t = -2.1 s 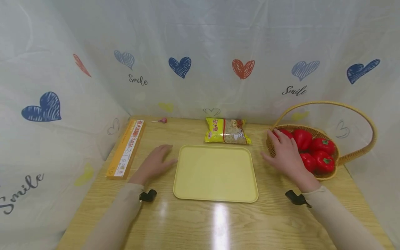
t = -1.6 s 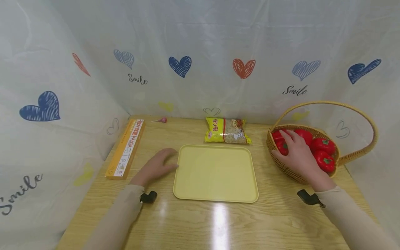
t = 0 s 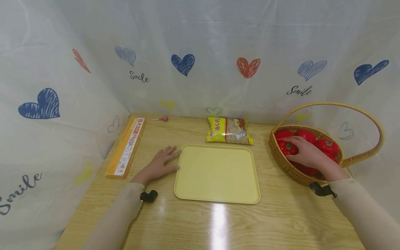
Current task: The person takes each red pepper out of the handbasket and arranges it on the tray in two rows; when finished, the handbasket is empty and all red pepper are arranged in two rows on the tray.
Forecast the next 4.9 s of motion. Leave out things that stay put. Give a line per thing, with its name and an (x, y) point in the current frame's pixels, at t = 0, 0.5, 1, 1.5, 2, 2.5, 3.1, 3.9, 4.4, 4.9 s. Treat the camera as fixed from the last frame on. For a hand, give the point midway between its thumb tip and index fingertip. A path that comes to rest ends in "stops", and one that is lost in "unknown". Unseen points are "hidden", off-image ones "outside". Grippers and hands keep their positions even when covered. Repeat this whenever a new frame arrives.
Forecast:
red bell pepper: (288, 148) (288, 148) (289, 147) (290, 147) (291, 146) (291, 146) (293, 145) (297, 142) stops
right hand: (285, 150) (285, 150) (285, 149) (286, 148) (286, 146) (287, 146) (288, 144) (291, 139) stops

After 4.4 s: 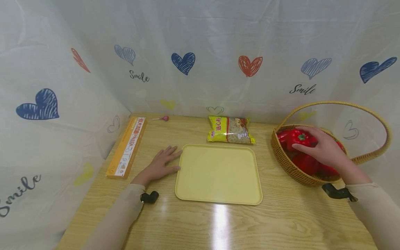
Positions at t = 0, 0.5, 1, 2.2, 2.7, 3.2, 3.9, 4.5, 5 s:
red bell pepper: (300, 141) (299, 141) (294, 142) (276, 148) (265, 150) (255, 151) (240, 153) (230, 153) (221, 151)
right hand: (295, 138) (294, 138) (291, 139) (273, 146) (263, 148) (251, 150) (235, 151) (224, 151) (215, 151)

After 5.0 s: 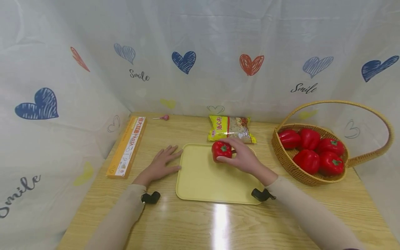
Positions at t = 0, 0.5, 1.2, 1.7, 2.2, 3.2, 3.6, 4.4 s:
red bell pepper: (222, 151) (213, 148) (204, 146) (198, 146) (195, 146) stops
right hand: (216, 150) (208, 147) (197, 144) (192, 144) (189, 145) (189, 145) (189, 145) (196, 145)

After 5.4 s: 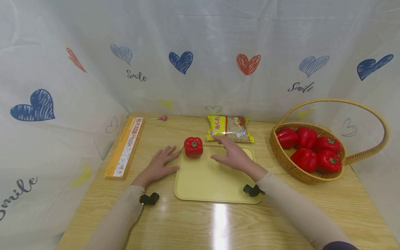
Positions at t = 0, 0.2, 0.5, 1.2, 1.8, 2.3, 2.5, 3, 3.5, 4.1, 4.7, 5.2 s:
right hand: (210, 147) (214, 147) (219, 148) (234, 149) (251, 151) (261, 149) (266, 149) (279, 148) (293, 146) (308, 147) (318, 149) (319, 154)

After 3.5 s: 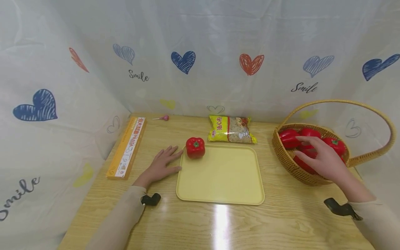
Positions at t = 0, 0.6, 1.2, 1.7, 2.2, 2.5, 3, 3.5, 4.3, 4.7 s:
red bell pepper: (333, 163) (333, 163) (333, 163) (333, 163) (329, 161) (330, 161) (329, 160) (329, 159) (323, 153) (322, 152)
right hand: (296, 147) (311, 148) (322, 151) (323, 155) (324, 158) (324, 159) (326, 159) (325, 159) (321, 153) (321, 152)

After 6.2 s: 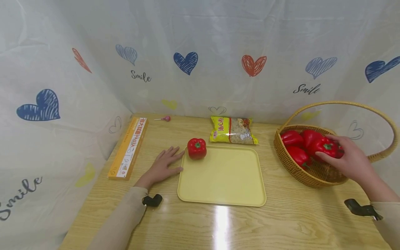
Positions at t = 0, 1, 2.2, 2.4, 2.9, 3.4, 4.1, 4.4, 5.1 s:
red bell pepper: (326, 149) (320, 147) (299, 153) (292, 154) (278, 156) (269, 158) (253, 159) (247, 158) (235, 155)
right hand: (323, 147) (318, 145) (295, 151) (289, 152) (275, 156) (266, 157) (249, 158) (243, 157) (231, 154)

